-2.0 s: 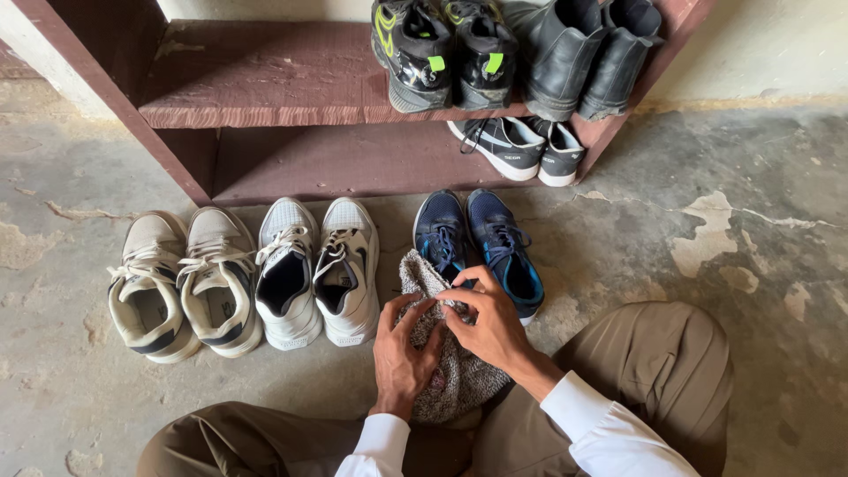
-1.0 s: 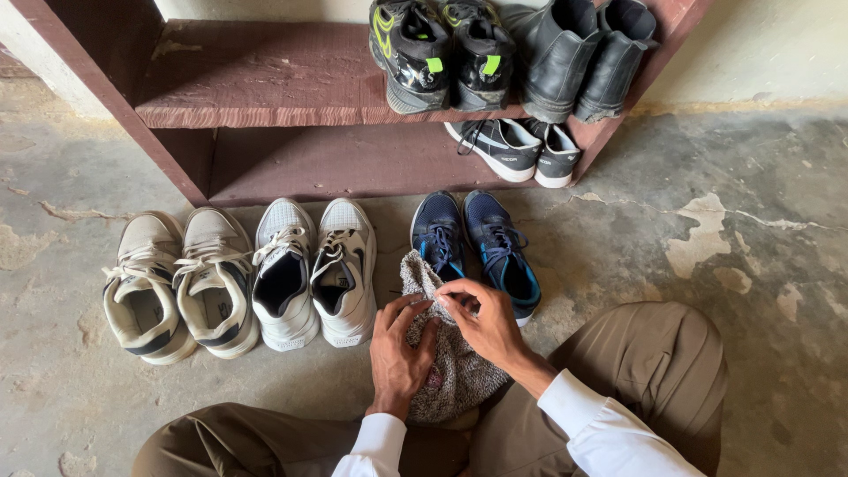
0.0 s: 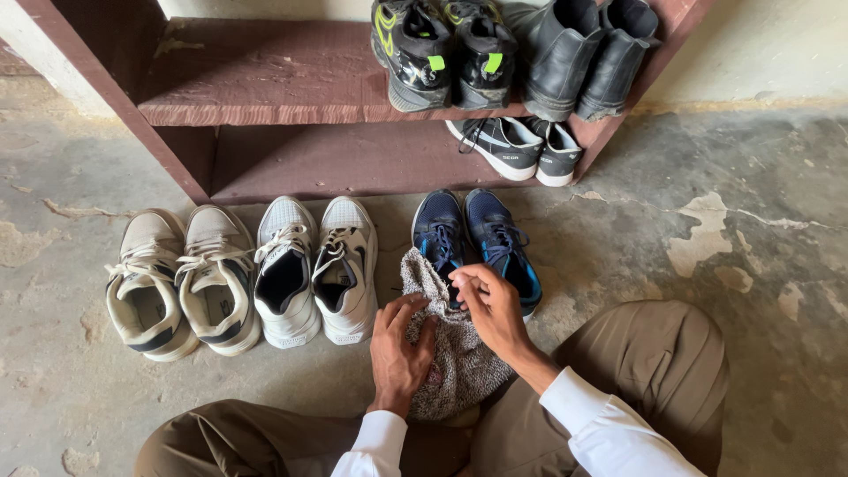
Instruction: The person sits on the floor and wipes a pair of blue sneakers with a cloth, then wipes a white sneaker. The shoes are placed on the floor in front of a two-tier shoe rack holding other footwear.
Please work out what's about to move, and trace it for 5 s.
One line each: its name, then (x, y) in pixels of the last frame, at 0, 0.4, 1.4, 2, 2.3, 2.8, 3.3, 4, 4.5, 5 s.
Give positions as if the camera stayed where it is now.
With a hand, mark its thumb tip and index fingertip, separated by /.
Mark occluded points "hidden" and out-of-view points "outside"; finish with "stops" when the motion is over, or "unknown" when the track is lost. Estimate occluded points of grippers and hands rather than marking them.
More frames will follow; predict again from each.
speckled grey knit cloth: (452, 352) (454, 348) (453, 349) (452, 350) (453, 350) (453, 352) (455, 355) (450, 366) (442, 331) (451, 328)
left hand: (432, 319)/(425, 303) (432, 319)/(423, 300) (431, 318)/(423, 301) (430, 320)/(422, 301) (430, 321)/(422, 302) (430, 322)/(422, 303) (431, 325)/(420, 307) (423, 323)/(412, 308) (401, 300)/(388, 288) (441, 276)/(437, 266)
right hand: (460, 282)/(453, 278) (469, 275)/(467, 262) (479, 272)/(476, 264) (477, 267)/(473, 261) (477, 267)/(467, 263) (479, 272)/(472, 270) (471, 276)/(469, 270) (438, 308)/(450, 294) (470, 271)/(461, 278) (461, 286)/(453, 285)

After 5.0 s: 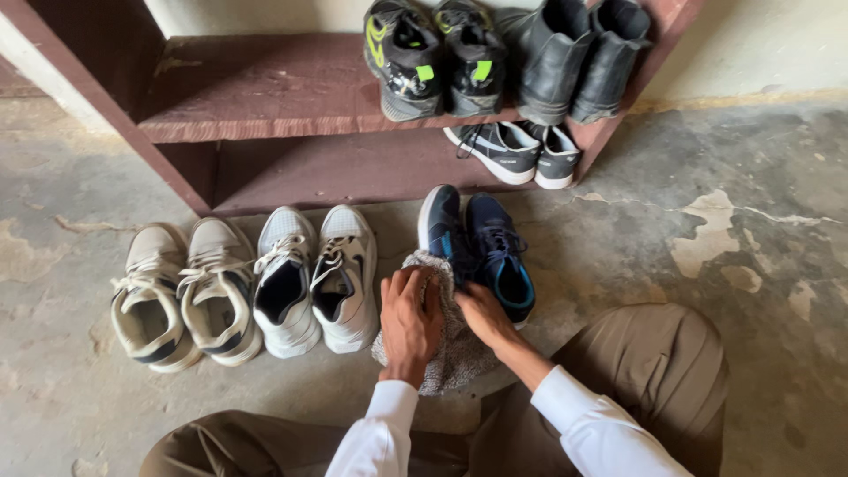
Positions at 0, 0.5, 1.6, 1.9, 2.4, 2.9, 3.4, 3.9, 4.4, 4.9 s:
speckled grey knit cloth: (443, 334) (441, 316) (440, 309) (436, 299) (442, 261) (438, 303) (430, 308) (433, 323) (445, 340) (442, 341)
left hand: (432, 283)/(428, 273) (431, 240)/(428, 228) (444, 301)/(432, 273) (436, 270)/(429, 241) (448, 221)/(437, 198) (436, 289)/(421, 276) (433, 313)/(408, 291) (435, 319)/(415, 296) (420, 305)/(406, 302) (417, 312)/(418, 282)
right hand: (456, 291)/(449, 291) (458, 292)/(453, 288) (464, 295)/(462, 291) (464, 298)/(460, 290) (472, 309)/(457, 290) (464, 297)/(459, 299) (468, 263)/(454, 275) (469, 264)/(465, 258) (477, 265)/(468, 253) (485, 272)/(472, 262)

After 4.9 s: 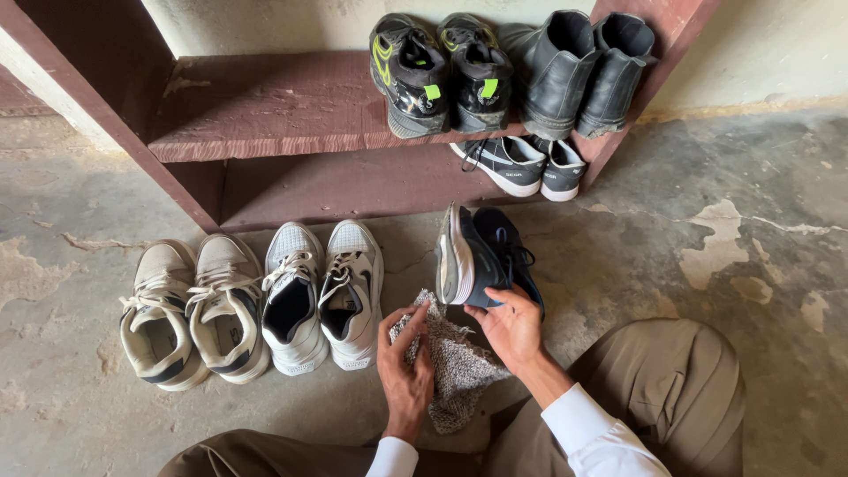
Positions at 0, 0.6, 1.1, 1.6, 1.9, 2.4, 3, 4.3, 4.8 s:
left hand: (426, 333)/(426, 302) (435, 318)/(430, 311) (437, 321)/(429, 315) (428, 318)/(427, 314) (417, 318)/(427, 320) (434, 317)/(433, 324) (447, 319)/(439, 308) (463, 325)/(445, 316) (449, 313)/(418, 298)
right hand: (494, 290)/(480, 280) (487, 297)/(476, 290) (486, 299)/(478, 296) (485, 302)/(481, 297) (491, 299)/(484, 295) (491, 296)/(475, 294) (493, 298)/(477, 293) (496, 301)/(477, 290) (470, 287)/(457, 290)

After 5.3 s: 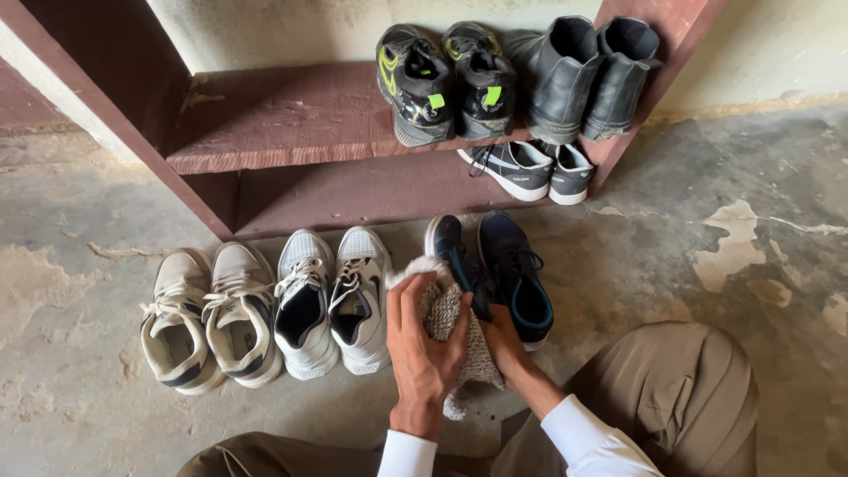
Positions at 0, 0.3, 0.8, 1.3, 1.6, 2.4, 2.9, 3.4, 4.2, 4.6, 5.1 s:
speckled grey knit cloth: (452, 331) (455, 334) (438, 339) (456, 371) (462, 368) (470, 377) (455, 367) (466, 388) (472, 404) (467, 401) (462, 396)
navy blue sneaker: (454, 264) (452, 260) (467, 271) (476, 269) (461, 274) (465, 272) (462, 278) (471, 274) (468, 273) (460, 268) (456, 269)
left hand: (467, 301)/(430, 273) (471, 308)/(438, 285) (458, 358)/(442, 336) (446, 331)/(439, 325) (434, 306)/(412, 294) (446, 321)/(442, 316) (423, 301)/(424, 292) (440, 349)/(442, 338) (435, 361)/(441, 352) (428, 358)/(431, 351) (426, 354)/(424, 346)
right hand: (469, 309)/(456, 317) (468, 311)/(461, 323) (478, 293)/(465, 294) (511, 278)/(489, 276) (515, 277)/(486, 277) (508, 278)/(481, 276) (484, 289)/(466, 286) (482, 281)/(479, 291) (459, 305)/(464, 322) (447, 317)/(456, 326) (442, 324)/(452, 328)

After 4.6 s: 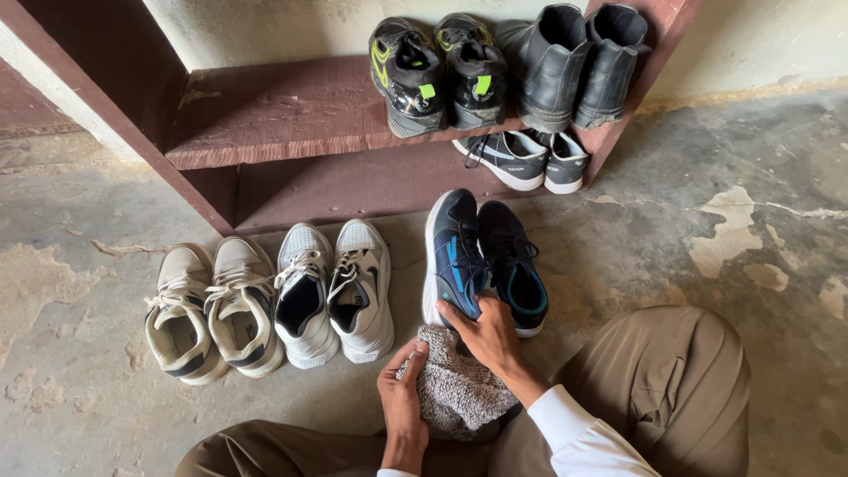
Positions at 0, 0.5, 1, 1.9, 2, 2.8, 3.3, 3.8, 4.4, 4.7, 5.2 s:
speckled grey knit cloth: (461, 388) (457, 384) (459, 384) (458, 389) (460, 391) (474, 396) stops
navy blue sneaker: (454, 260) (451, 260) (443, 259) (432, 270) (433, 271) (446, 260) (444, 262) (445, 261) (448, 267) stops
left hand: (424, 347)/(428, 341) (422, 343)/(421, 337) (420, 338)/(416, 336) (416, 337)/(414, 332) (422, 338)/(420, 333) (452, 347)/(441, 342) (454, 344)/(425, 317) (451, 344)/(432, 325) (455, 346)/(425, 315) (454, 346)/(418, 316) (455, 347)/(433, 320)
right hand: (442, 307)/(452, 317) (437, 314)/(448, 318) (434, 324)/(452, 322) (441, 341)/(459, 339) (443, 338)/(460, 340) (440, 316)/(450, 316) (440, 317)/(448, 316) (440, 318)/(452, 317) stops

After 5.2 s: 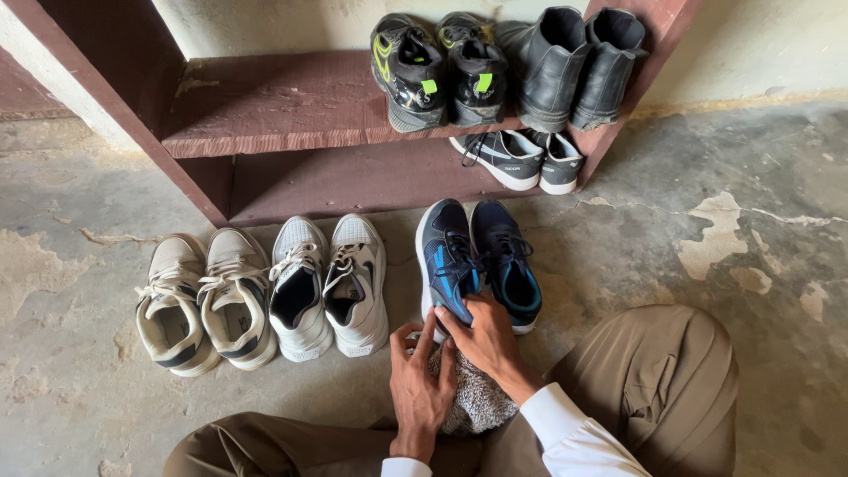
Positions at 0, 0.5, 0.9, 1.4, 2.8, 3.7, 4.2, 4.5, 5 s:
speckled grey knit cloth: (472, 395) (472, 395) (472, 395) (458, 386) (461, 321) (476, 293) (474, 305) (473, 316) (458, 342)
navy blue sneaker: (448, 266) (444, 266) (431, 267) (430, 268) (441, 284) (432, 288) (433, 286) (434, 284) (425, 279)
left hand: (452, 341)/(431, 313) (452, 341)/(423, 312) (442, 335)/(399, 303) (434, 313)/(412, 303) (446, 338)/(425, 320) (441, 324)/(411, 316) (437, 328)/(410, 320) (435, 325)/(403, 317) (428, 324)/(396, 318)
right hand: (439, 309)/(451, 314) (438, 313)/(451, 317) (436, 317)/(441, 292) (429, 381)/(448, 321) (448, 301)/(465, 253) (447, 242)/(473, 205) (461, 257)/(463, 228) (459, 285)/(460, 250) (456, 321)/(451, 290)

